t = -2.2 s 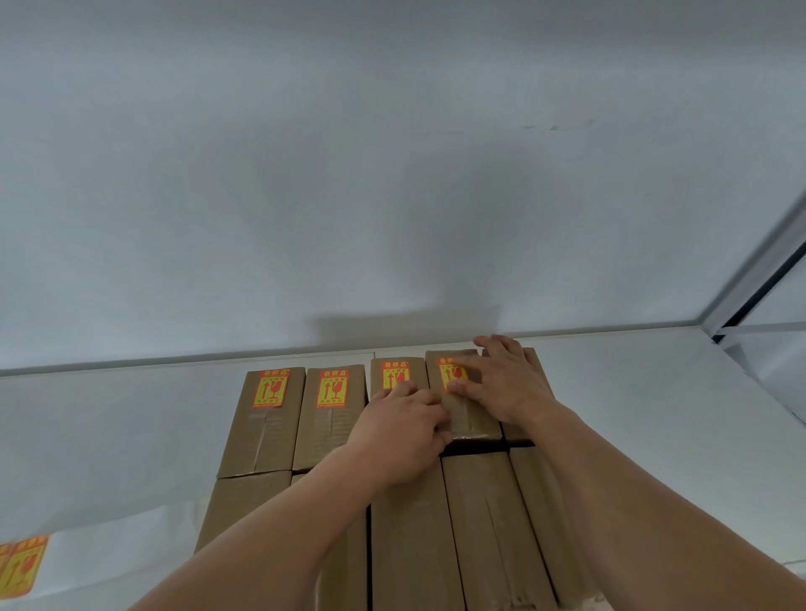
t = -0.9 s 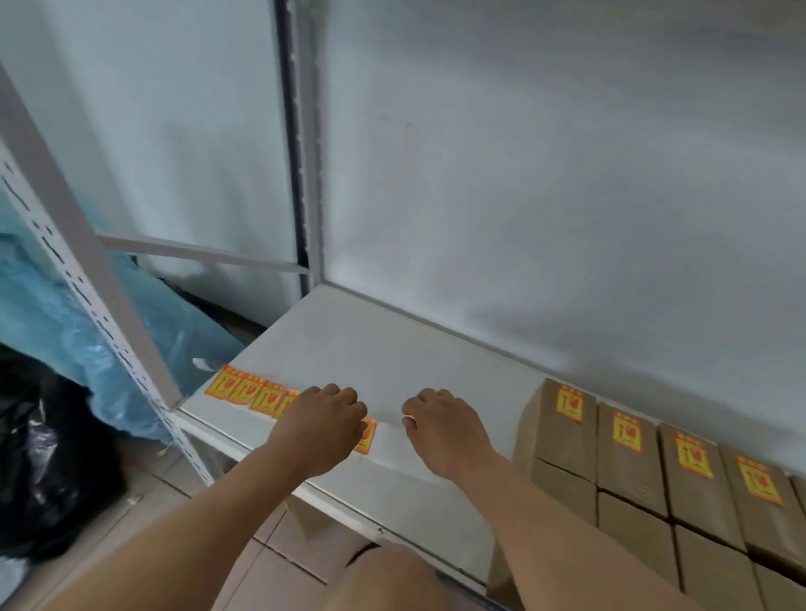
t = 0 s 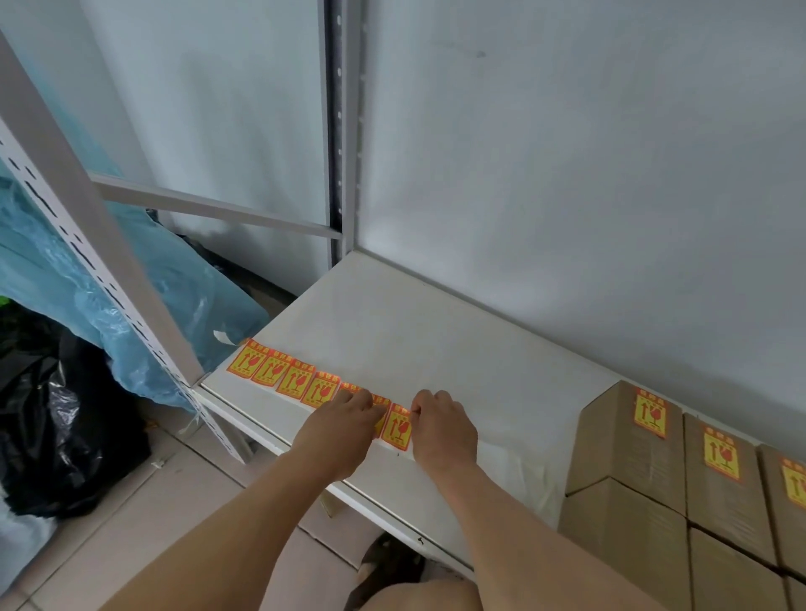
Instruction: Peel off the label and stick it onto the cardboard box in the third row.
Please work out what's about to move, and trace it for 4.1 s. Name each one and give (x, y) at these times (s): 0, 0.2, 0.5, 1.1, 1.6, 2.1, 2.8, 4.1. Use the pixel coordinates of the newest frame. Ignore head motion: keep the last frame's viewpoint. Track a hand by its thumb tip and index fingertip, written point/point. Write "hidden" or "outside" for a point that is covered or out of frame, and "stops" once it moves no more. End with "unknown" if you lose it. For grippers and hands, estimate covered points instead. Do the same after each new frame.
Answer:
yellow and red fragile label: (399, 427) (399, 427) (399, 427) (407, 431) (408, 431) (442, 428) outside outside
left hand: (379, 425)/(389, 394) (381, 427)/(393, 394) (390, 429)/(400, 395) (393, 429)/(400, 397) (393, 429)/(401, 397) (390, 430)/(401, 398) (696, 540)/(670, 515) outside
right hand: (411, 415)/(417, 403) (415, 419)/(420, 404) (420, 421)/(425, 400) (418, 428)/(423, 404) (424, 422)/(419, 412) (460, 410)/(456, 418) (793, 509)/(790, 515) outside

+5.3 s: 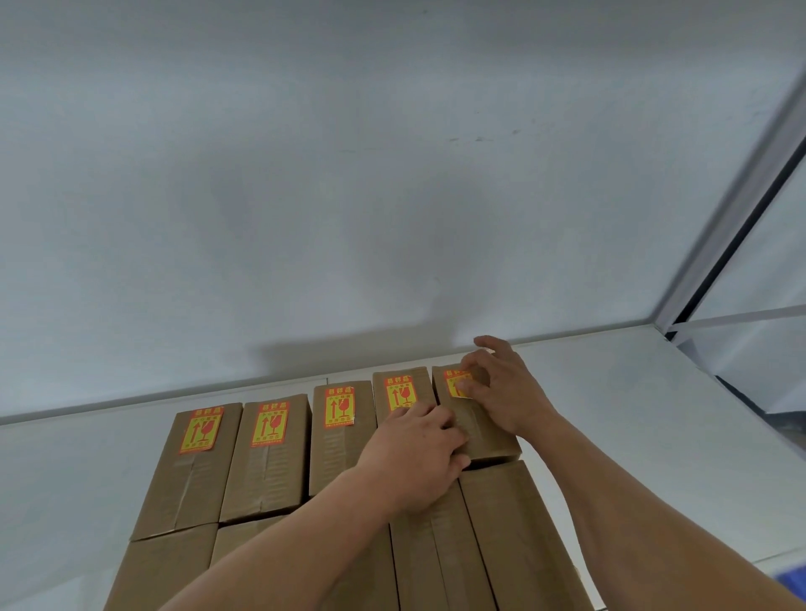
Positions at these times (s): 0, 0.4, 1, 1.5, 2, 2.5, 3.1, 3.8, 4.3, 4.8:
yellow and red fragile label: (458, 383) (457, 387) (455, 385) (457, 388) (450, 392) (443, 398) stops
left hand: (468, 447)/(465, 428) (465, 450)/(463, 430) (458, 445)/(462, 431) (457, 446)/(463, 430) (430, 458)/(431, 441) outside outside outside outside outside
right hand: (460, 382)/(461, 373) (463, 387)/(457, 372) (444, 394)/(439, 371) (456, 395)/(455, 371) (443, 380)/(438, 378) (172, 492)/(185, 482) outside outside outside outside

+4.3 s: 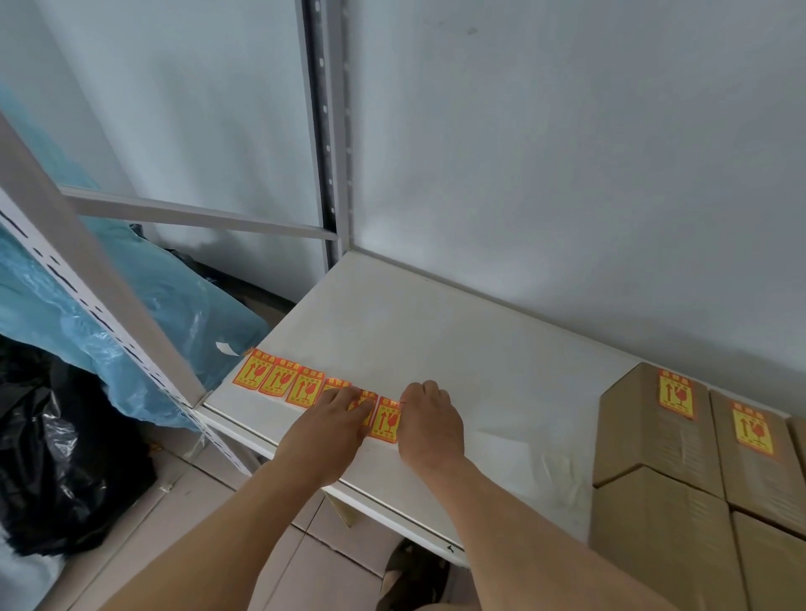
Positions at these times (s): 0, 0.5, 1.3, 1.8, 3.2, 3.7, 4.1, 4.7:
yellow and red fragile label: (387, 420) (387, 420) (387, 422) (386, 427) (722, 548) (732, 541) (704, 520) (694, 519)
left hand: (371, 421)/(376, 389) (371, 423)/(376, 387) (373, 426)/(379, 387) (373, 427)/(378, 387) (679, 555)/(636, 515) outside/(674, 566) outside/(669, 566) outside/(677, 568)
right hand: (397, 428)/(407, 395) (397, 423)/(400, 384) (392, 419)/(398, 392) (402, 413)/(401, 408) (727, 527)/(731, 536) (742, 523)/(740, 520) (706, 514)/(707, 500) (691, 512)/(695, 474)

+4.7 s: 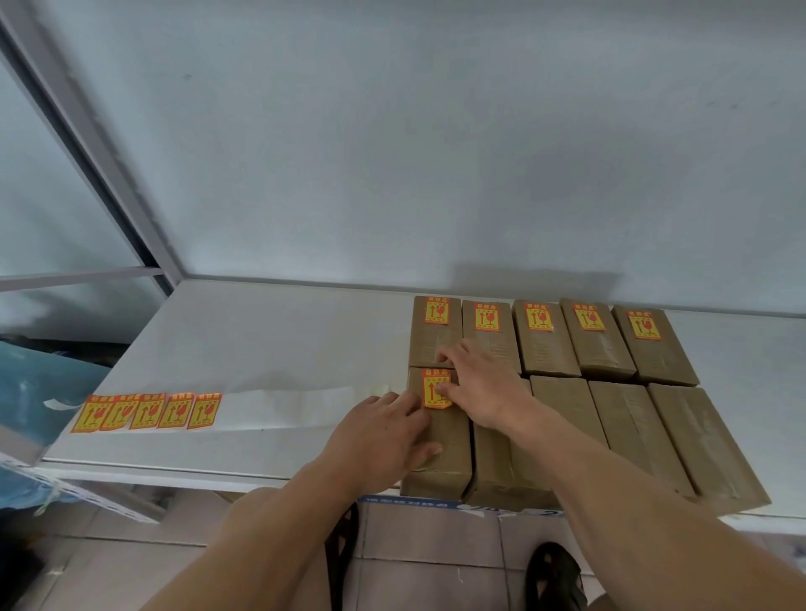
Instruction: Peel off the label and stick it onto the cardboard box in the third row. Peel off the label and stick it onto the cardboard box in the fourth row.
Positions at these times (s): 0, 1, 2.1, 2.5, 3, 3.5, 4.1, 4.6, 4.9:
yellow and red fragile label: (203, 411) (203, 411) (203, 411) (203, 411) (198, 412) (200, 412) (200, 407) (275, 405) (396, 404)
left hand: (441, 438)/(425, 423) (439, 438)/(429, 416) (203, 430)/(193, 427) (185, 414)/(184, 402) (194, 422)/(192, 392) (194, 424)/(194, 394) (193, 426)/(195, 395) (243, 434)/(230, 432) (355, 425)/(339, 413)
right hand: (433, 384)/(435, 359) (422, 398)/(418, 368) (245, 376)/(248, 369) (205, 398)/(211, 385) (201, 404)/(210, 386) (210, 413)/(213, 385) (217, 390)/(222, 391) (289, 380)/(292, 387) (407, 380)/(407, 390)

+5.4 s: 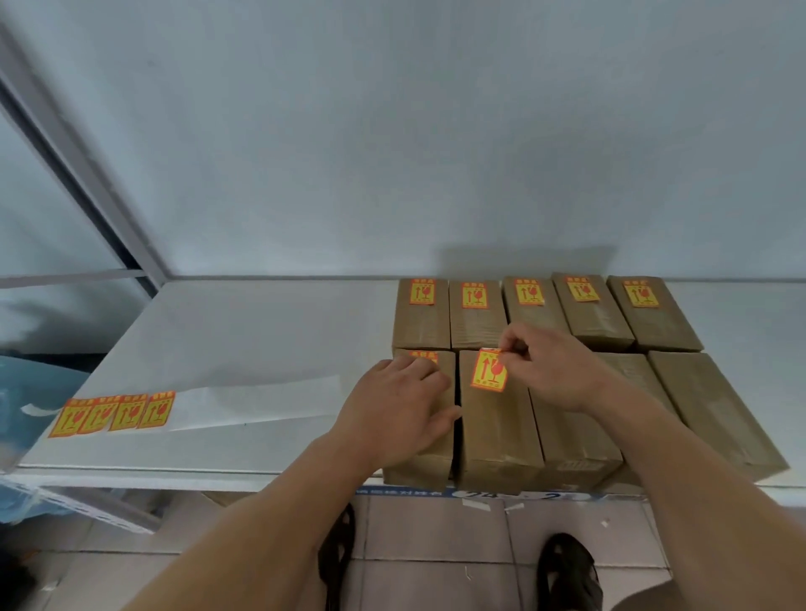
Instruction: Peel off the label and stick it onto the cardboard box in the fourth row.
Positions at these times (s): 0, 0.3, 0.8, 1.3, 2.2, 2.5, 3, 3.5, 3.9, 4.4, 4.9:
left hand: (461, 404)/(447, 385) (497, 427)/(473, 399) (500, 435)/(474, 401) (497, 435)/(474, 400) (498, 437)/(470, 402) (497, 435)/(470, 404) (494, 435)/(468, 405) (438, 415)/(421, 402) (225, 425)/(207, 428) (123, 424)/(123, 410) (146, 419)/(141, 393)
right hand: (498, 355)/(498, 356) (496, 362)/(498, 357) (488, 363)/(494, 353) (480, 367)/(483, 341) (474, 375)/(475, 346) (479, 378)/(485, 344) (464, 376)/(466, 348) (449, 363)/(443, 346) (271, 363)/(276, 356) (150, 406)/(156, 393) (154, 402)/(164, 386)

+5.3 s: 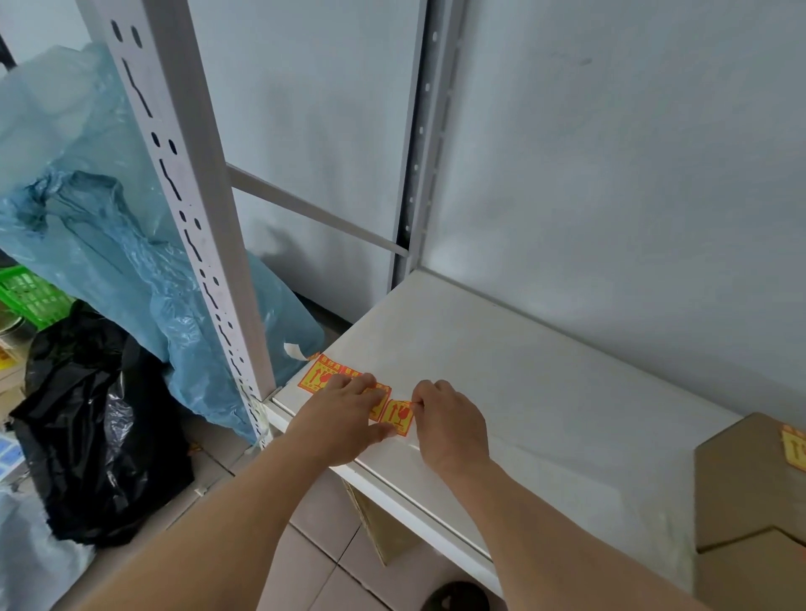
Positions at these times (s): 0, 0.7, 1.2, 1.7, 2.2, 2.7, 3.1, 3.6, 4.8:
yellow and red fragile label: (398, 417) (481, 441) outside outside outside outside outside outside outside
left hand: (397, 423)/(391, 382) (425, 436)/(415, 388) outside/(761, 546) outside outside outside outside outside outside
right hand: (409, 409)/(417, 392) (509, 424)/(508, 426) outside outside outside outside outside outside outside

